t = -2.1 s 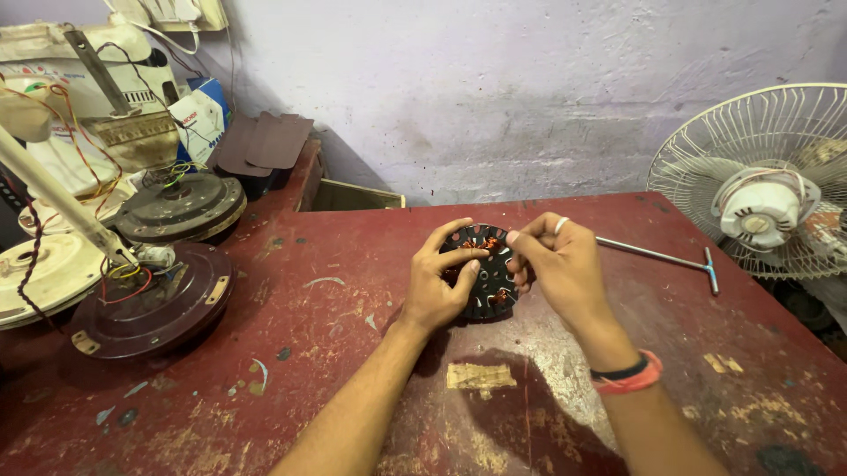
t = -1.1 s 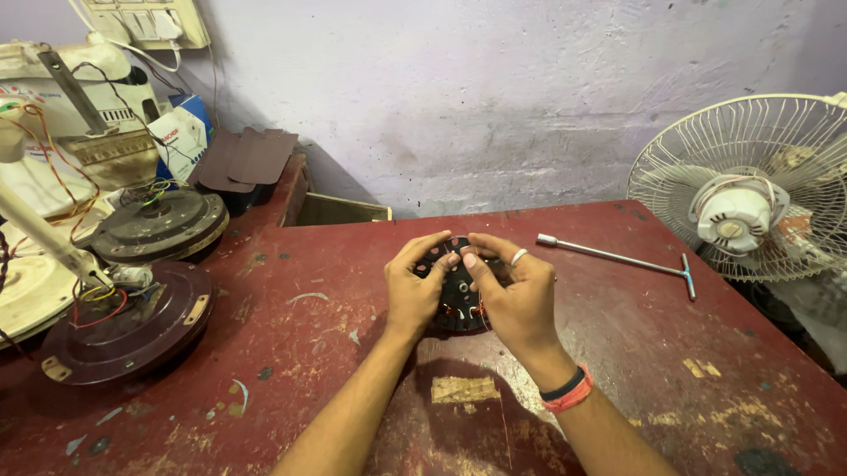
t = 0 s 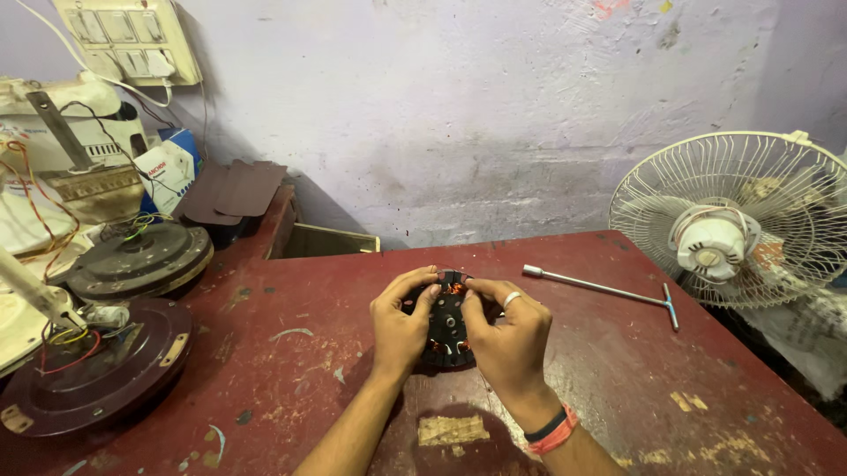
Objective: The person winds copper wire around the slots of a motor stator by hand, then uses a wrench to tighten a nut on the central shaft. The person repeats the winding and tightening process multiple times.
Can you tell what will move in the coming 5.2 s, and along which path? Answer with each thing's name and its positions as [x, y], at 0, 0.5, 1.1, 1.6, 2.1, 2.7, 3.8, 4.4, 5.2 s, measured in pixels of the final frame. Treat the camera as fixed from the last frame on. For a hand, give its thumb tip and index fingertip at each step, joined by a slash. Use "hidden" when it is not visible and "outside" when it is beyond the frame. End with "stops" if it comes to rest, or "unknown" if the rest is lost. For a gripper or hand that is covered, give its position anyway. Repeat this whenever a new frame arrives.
thin copper wire strand: [476, 370] [466, 342] [454, 337] [463, 361] [473, 418] [494, 425] [467, 436] [491, 451] [439, 390]
left hand: [437, 286]/[436, 273] [430, 290]/[434, 273] [445, 301]/[451, 274] [441, 287]/[445, 265] [442, 293]/[437, 269] [432, 294]/[429, 275] [430, 293]/[436, 296] stops
right hand: [472, 290]/[469, 280] [476, 289]/[468, 269] [454, 299]/[455, 289] [449, 298]/[452, 294] [433, 332]/[435, 347] [464, 290]/[456, 311] [429, 336]/[441, 357] [443, 309]/[442, 319] outside

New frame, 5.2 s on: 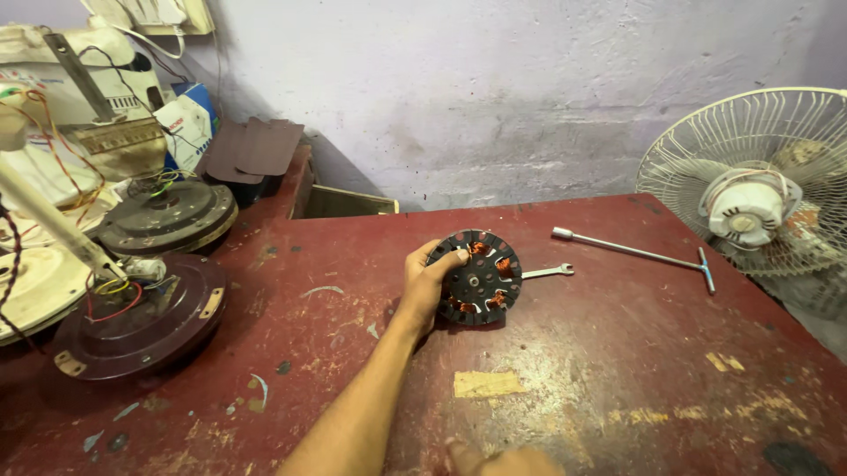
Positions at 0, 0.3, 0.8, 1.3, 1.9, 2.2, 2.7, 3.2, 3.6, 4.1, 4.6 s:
black motor stator with copper coils: [474, 278] [473, 278] [476, 280] [475, 275] [455, 293] [438, 286] [438, 289] [449, 294] stops
small open-ended wrench: [540, 272] [540, 272] [540, 272] [540, 272] [542, 269] [536, 276] [520, 252] [518, 272] [486, 283] [502, 283] [494, 290]
thin copper wire strand: [470, 344] [483, 237] [485, 324] [477, 319] [415, 362] [406, 368] [409, 370] [417, 366] [420, 380] stops
left hand: [461, 255]/[465, 253] [451, 249]/[458, 233] [461, 248]/[462, 234] [462, 241]/[458, 226] [447, 254]/[469, 235] [415, 236]/[448, 231] [411, 235]/[458, 230] [444, 253]/[480, 244] [444, 249]/[482, 243] [447, 255]/[484, 245] [450, 256]/[486, 245]
right hand: [473, 454]/[492, 446] [490, 209]/[499, 193] [480, 247]/[495, 225] [489, 236]/[499, 230] [536, 279]/[528, 261] [539, 275]/[527, 270] [511, 260]/[510, 252] [500, 282]/[490, 268] [503, 283]/[494, 277] stops

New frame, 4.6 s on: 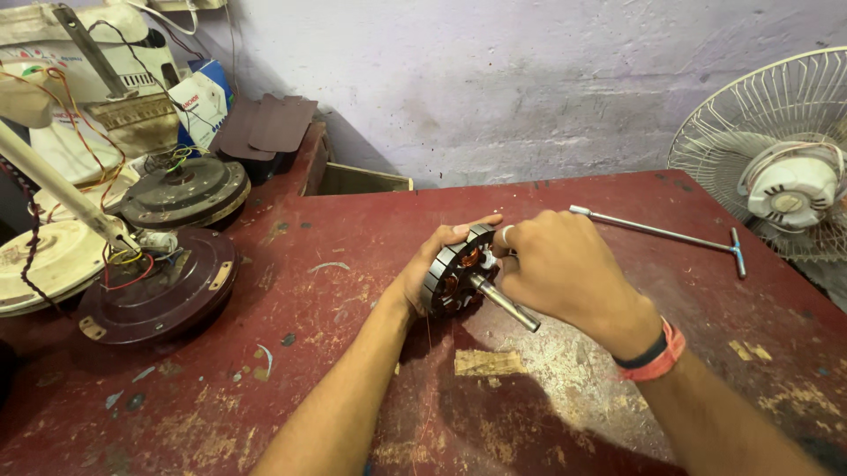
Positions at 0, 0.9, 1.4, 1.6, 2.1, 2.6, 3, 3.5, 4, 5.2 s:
black motor stator with copper coils: [459, 272] [448, 262] [455, 268] [457, 268] [461, 269] [455, 265] [461, 270] [464, 271] [463, 267] [486, 253]
small open-ended wrench: [494, 262] [529, 242] [515, 257] [517, 258] [529, 246] [521, 254] [520, 250] [517, 262] [498, 259] [537, 236]
thin copper wire strand: [430, 350] [419, 328] [422, 336] [425, 337] [426, 338] [424, 329] [427, 333] [431, 335] [437, 334] [499, 301]
left hand: [460, 230]/[500, 220] [421, 209]/[468, 201] [448, 220]/[493, 213] [453, 223]/[497, 216] [455, 226]/[495, 216] [435, 214]/[480, 207] [454, 223]/[495, 214] [460, 228]/[499, 214] [457, 217]/[488, 212] [486, 246]/[471, 208]
right hand: [515, 263]/[504, 255] [517, 242]/[514, 224] [493, 259]/[491, 248] [498, 259]/[496, 249] [513, 249]/[511, 240] [506, 253]/[507, 244] [506, 251]/[504, 256] [508, 259]/[502, 256] [499, 257]/[506, 264] [528, 228]/[524, 214]

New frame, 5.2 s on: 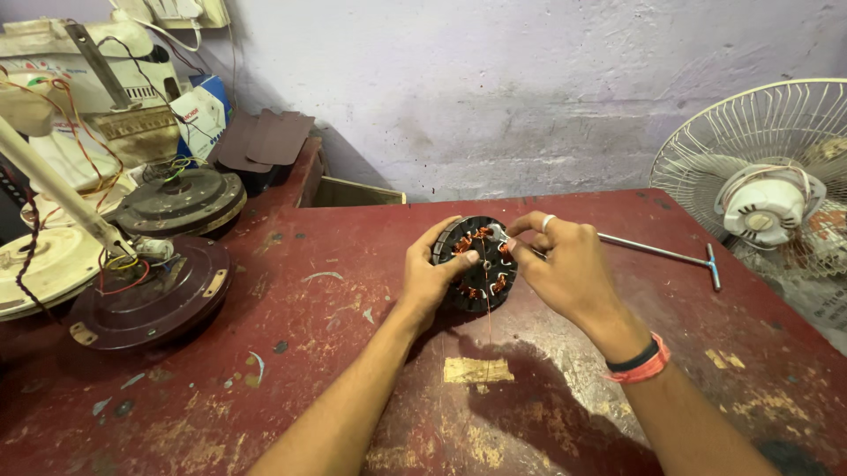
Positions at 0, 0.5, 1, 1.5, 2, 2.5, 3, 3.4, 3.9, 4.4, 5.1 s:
small open-ended wrench: [524, 247] [503, 243] [469, 238] [474, 243] [479, 249] [462, 239] [472, 245] [480, 250] [466, 239] [474, 252] [559, 255]
left hand: [476, 257]/[462, 221] [476, 257]/[465, 220] [476, 258]/[467, 219] [474, 257]/[466, 220] [466, 238]/[465, 225] [470, 242]/[466, 225] [468, 243]/[462, 228] [468, 250]/[462, 227] [472, 255]/[466, 227] [470, 253]/[463, 225] [453, 238]/[455, 212]
right hand: [515, 241]/[512, 227] [503, 241]/[499, 228] [498, 226]/[491, 226] [489, 240]/[494, 231] [494, 263]/[491, 260] [481, 226]/[487, 219] [499, 246]/[488, 243] [497, 247]/[486, 240] [481, 220]/[490, 220] [493, 268]/[485, 255] [557, 253]/[567, 250]

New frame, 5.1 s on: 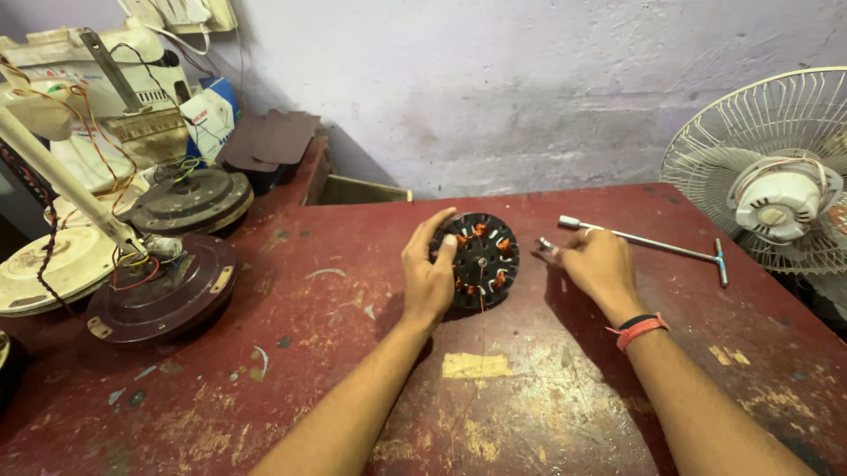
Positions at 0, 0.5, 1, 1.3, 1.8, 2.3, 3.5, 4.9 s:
thin copper wire strand: [483, 311] [482, 324] [481, 332] [481, 338] [484, 318] [498, 344] [491, 340] [490, 308]
left hand: [450, 237]/[452, 211] [449, 253]/[477, 226] [449, 263]/[484, 239] [451, 262]/[484, 241] [450, 261]/[482, 242] [455, 250]/[478, 237] [461, 235]/[462, 212] [460, 233]/[446, 225]
right hand: [557, 250]/[567, 248] [556, 252]/[561, 242] [474, 317]/[507, 330] [470, 342]/[501, 353] [487, 346]/[498, 354] [504, 259]/[503, 269] [496, 229]/[498, 230] [490, 247]/[484, 227]

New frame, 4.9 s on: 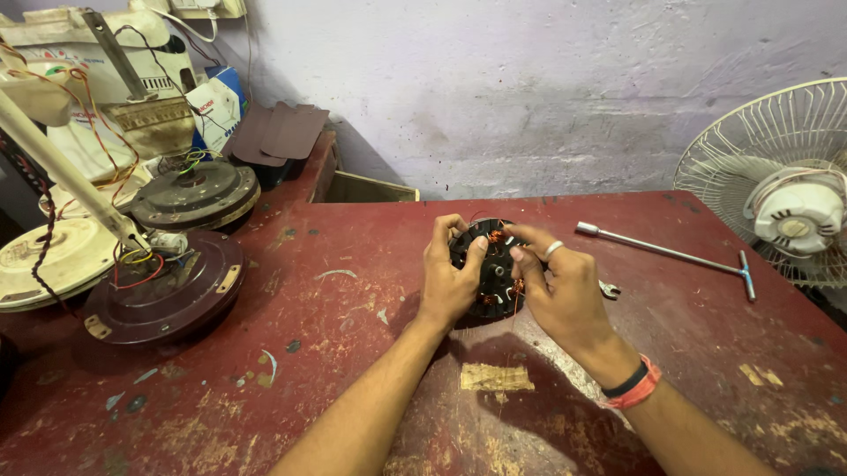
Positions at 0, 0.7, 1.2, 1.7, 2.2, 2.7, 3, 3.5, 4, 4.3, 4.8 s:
thin copper wire strand: [513, 317] [507, 336] [500, 331] [501, 332] [505, 330] [517, 316] [527, 325] [538, 331] [552, 332] [555, 339] [563, 346]
left hand: [482, 237]/[467, 228] [482, 240]/[476, 219] [484, 245]/[470, 222] [491, 247]/[480, 224] [487, 248]/[483, 229] [477, 250]/[481, 236] [485, 247]/[481, 237] [476, 246]/[479, 240] [477, 246]/[478, 238] [494, 250]/[483, 239] [488, 245]/[483, 236]
right hand: [515, 253]/[509, 232] [511, 246]/[504, 233] [504, 249]/[504, 233] [510, 239]/[511, 231] [509, 239]/[506, 232] [509, 255]/[503, 251] [514, 261]/[507, 258] [528, 264]/[520, 262] [545, 264]/[535, 262] [547, 275]/[537, 270] [549, 286]/[545, 284]

